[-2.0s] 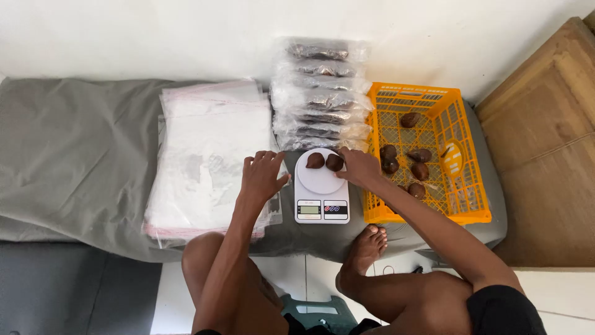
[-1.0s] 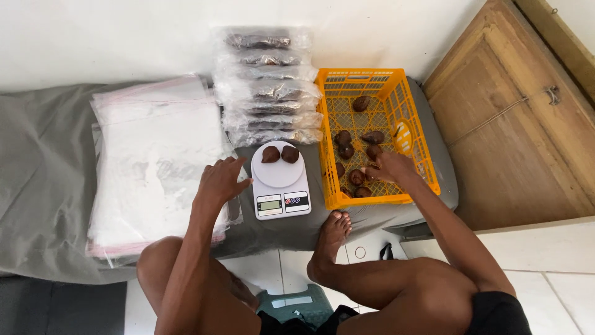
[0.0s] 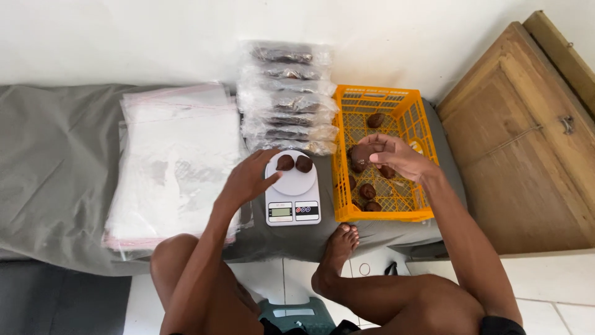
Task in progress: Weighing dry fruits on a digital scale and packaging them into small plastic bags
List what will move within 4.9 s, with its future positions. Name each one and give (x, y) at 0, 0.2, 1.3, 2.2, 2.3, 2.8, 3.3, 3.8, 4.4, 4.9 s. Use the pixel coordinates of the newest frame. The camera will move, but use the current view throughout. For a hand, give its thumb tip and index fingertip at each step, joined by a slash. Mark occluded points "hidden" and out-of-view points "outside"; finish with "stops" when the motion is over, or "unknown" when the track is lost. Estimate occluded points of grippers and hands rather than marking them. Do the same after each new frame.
brown teardrop-shaped fruit: (361, 154) (335, 159) (303, 163) (291, 180) (292, 181) (296, 181) (289, 180) stops
clear plastic bag: (177, 168) (177, 168) (177, 168) (177, 168) (177, 168) (177, 168) (177, 168) (181, 172) (245, 135) (226, 137)
left hand: (282, 173)/(281, 149) (305, 187)/(299, 147) (286, 157)/(297, 153) (293, 186)/(294, 167) (289, 188)/(294, 168) (288, 187)/(294, 174) (230, 172)/(214, 153) (202, 175)/(201, 171) (185, 157)/(193, 158) (120, 153)/(178, 147)
right hand: (369, 159)/(361, 142) (341, 169)/(335, 146) (315, 150)/(310, 164) (322, 149)/(322, 147) (324, 149)/(324, 145) (323, 153)/(321, 147) (329, 148)/(325, 144) (322, 149)/(319, 149) (314, 163)/(316, 140) (303, 163)/(302, 161)

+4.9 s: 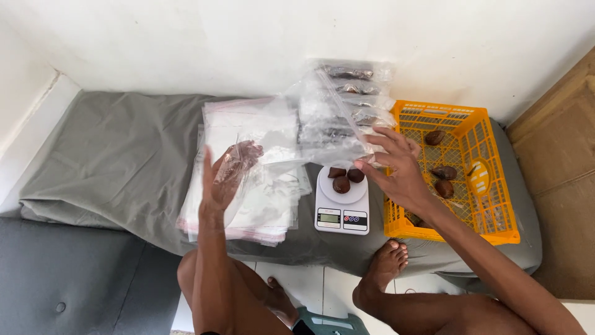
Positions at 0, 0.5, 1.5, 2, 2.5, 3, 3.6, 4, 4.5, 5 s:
clear plastic bag: (293, 135) (293, 162) (300, 185) (300, 184) (299, 183) (299, 183) (298, 180) (298, 182) (303, 185) (325, 149)
left hand: (204, 145)/(247, 145) (242, 183)/(243, 178) (276, 162)/(277, 160) (270, 161)/(270, 161) (271, 157)/(271, 162) (272, 158)/(268, 167) (274, 159)/(272, 163) (272, 159)/(277, 157) (284, 162)/(283, 165) (230, 143)/(206, 130)
right hand: (358, 166)/(356, 164) (355, 170)/(351, 171) (336, 189)/(345, 197) (338, 188)/(340, 190) (339, 185)/(336, 187) (337, 192)/(337, 185) (341, 183)/(339, 183) (341, 180)/(338, 180) (324, 196)/(327, 188) (367, 140)/(366, 139)

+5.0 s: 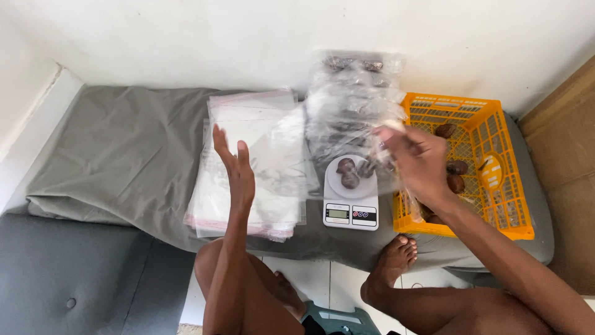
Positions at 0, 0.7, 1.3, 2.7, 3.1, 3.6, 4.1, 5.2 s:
clear plastic bag: (344, 144) (334, 109) (329, 140) (307, 164) (293, 166) (285, 175) (285, 166) (306, 179)
left hand: (242, 137)/(216, 125) (329, 187)/(284, 132) (313, 180)/(316, 172) (255, 186)/(262, 173) (260, 199)/(248, 180) (242, 193)/(248, 188) (232, 165)/(228, 158) (250, 171)/(255, 175)
right hand: (384, 133)/(382, 133) (398, 145)/(384, 127) (346, 174)/(340, 154) (368, 158)/(360, 151) (338, 154)/(342, 152) (339, 166)/(344, 159) (346, 155)/(345, 150) (352, 168)/(355, 172)

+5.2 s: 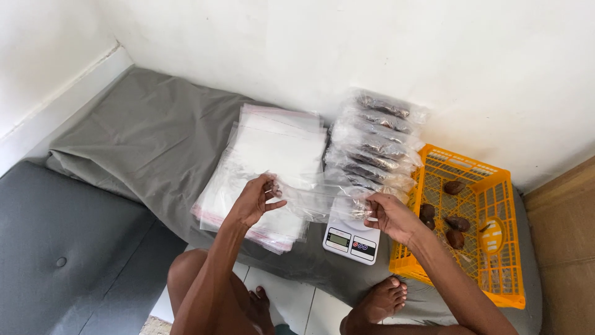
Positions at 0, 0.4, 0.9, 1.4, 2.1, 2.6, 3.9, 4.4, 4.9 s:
clear plastic bag: (321, 197) (318, 195) (321, 194) (316, 191) (323, 186) (331, 185) (331, 185) (340, 193) (336, 177)
left hand: (272, 177)/(276, 181) (270, 164)/(275, 178) (268, 167)/(271, 175) (256, 161)/(264, 170) (266, 160)/(273, 171) (295, 180)/(281, 174) (293, 174)/(298, 171) (286, 175)/(290, 178) (290, 193)/(286, 180)
right hand: (365, 198)/(368, 202) (364, 206)/(357, 192) (380, 195)/(383, 199) (377, 192)/(368, 193) (366, 200)/(370, 194) (377, 181)/(385, 191) (372, 187)/(368, 185) (390, 186)/(385, 186) (373, 203)/(378, 191)

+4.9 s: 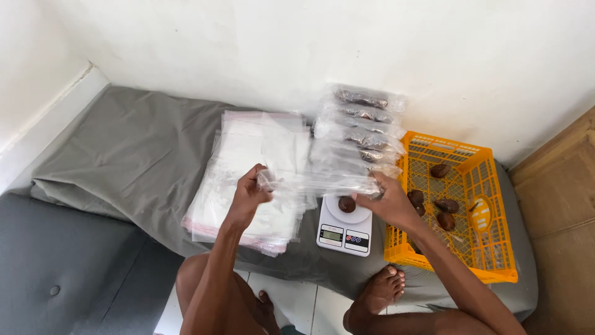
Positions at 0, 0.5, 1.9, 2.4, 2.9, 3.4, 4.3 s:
clear plastic bag: (318, 174) (328, 156) (335, 182) (329, 181) (337, 169) (337, 162) (350, 162)
left hand: (274, 194)/(268, 182) (284, 171)/(270, 161) (287, 174)/(294, 176) (273, 178)/(277, 172) (300, 180)/(289, 178) (300, 174)/(289, 169) (316, 180)/(308, 161)
right hand: (356, 196)/(361, 183) (370, 174)/(384, 167) (379, 177)/(375, 176) (371, 197)/(373, 189) (371, 184)/(385, 182) (378, 175)/(383, 175) (385, 169)/(389, 163)

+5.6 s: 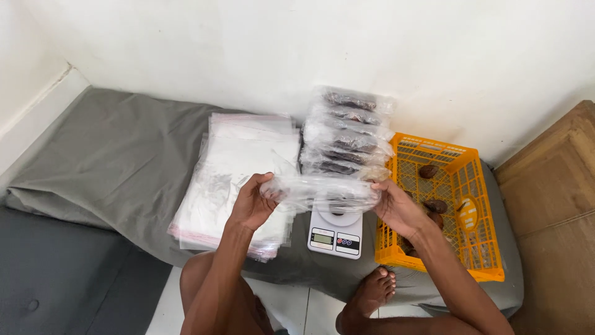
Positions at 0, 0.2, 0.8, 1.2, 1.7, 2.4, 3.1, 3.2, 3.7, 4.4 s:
clear plastic bag: (323, 192) (323, 187) (326, 179) (326, 177) (328, 166) (333, 154) (339, 167) (336, 172) (329, 188) (331, 192)
left hand: (271, 176)/(270, 180) (273, 177)/(275, 185) (282, 174)/(274, 177) (277, 172)/(288, 164) (297, 193)/(275, 152) (287, 171)/(273, 155) (297, 176)/(290, 163) (296, 175)/(293, 167) (284, 181)/(288, 181) (278, 177)/(283, 180)
right hand: (374, 182)/(368, 181) (368, 178)/(355, 188) (368, 180)/(369, 168) (362, 182)/(369, 163) (365, 190)/(379, 152) (378, 178)/(396, 157) (379, 176)/(384, 160) (372, 177)/(378, 164) (369, 187)/(364, 185) (381, 178)/(367, 185)

